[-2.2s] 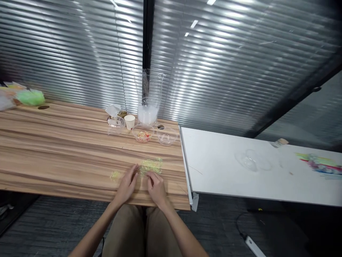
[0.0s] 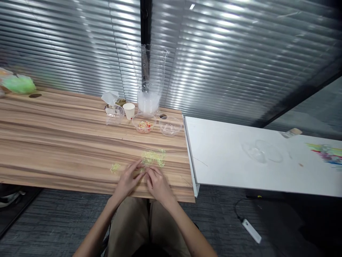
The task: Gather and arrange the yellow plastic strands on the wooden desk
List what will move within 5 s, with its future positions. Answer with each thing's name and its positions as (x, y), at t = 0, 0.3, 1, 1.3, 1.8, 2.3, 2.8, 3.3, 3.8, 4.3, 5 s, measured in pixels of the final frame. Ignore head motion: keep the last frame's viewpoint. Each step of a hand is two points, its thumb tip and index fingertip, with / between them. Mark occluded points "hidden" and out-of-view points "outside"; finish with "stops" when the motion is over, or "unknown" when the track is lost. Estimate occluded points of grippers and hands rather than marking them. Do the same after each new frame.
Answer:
left hand: (144, 172)/(143, 159) (144, 172)/(144, 159) (81, 209)/(82, 198) (102, 198)/(106, 187) (141, 164)/(140, 153) (133, 163)/(131, 151) (136, 164)/(138, 155) (137, 166)/(137, 156) (143, 171)/(146, 160) (135, 172)/(137, 161) (145, 159)/(148, 159)
right hand: (150, 177)/(143, 170) (152, 183)/(145, 172) (117, 189)/(113, 176) (129, 199)/(120, 190) (152, 171)/(145, 169) (151, 172)/(144, 169) (148, 174)/(144, 169) stops

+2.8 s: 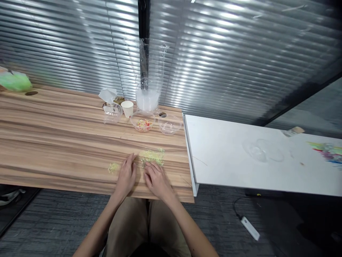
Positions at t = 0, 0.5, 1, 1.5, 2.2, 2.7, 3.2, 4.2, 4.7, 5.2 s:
left hand: (134, 163)/(136, 154) (135, 165)/(135, 155) (141, 171)/(144, 159) (133, 172)/(135, 160) (143, 159)/(147, 158) (141, 158)/(144, 159) (142, 157)/(144, 159) (140, 162)/(145, 162) stops

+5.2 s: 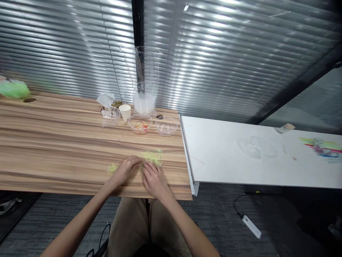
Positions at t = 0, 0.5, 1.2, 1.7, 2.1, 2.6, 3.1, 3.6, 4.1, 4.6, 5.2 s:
left hand: (140, 164)/(144, 162) (141, 165)/(147, 163) (141, 166)/(146, 164) (137, 166)/(146, 163) (132, 165)/(141, 163) (132, 163)/(136, 162) (130, 162)/(133, 160) (130, 162)/(132, 160) (120, 161)/(123, 159) (124, 162)/(125, 162) (124, 162)/(126, 161)

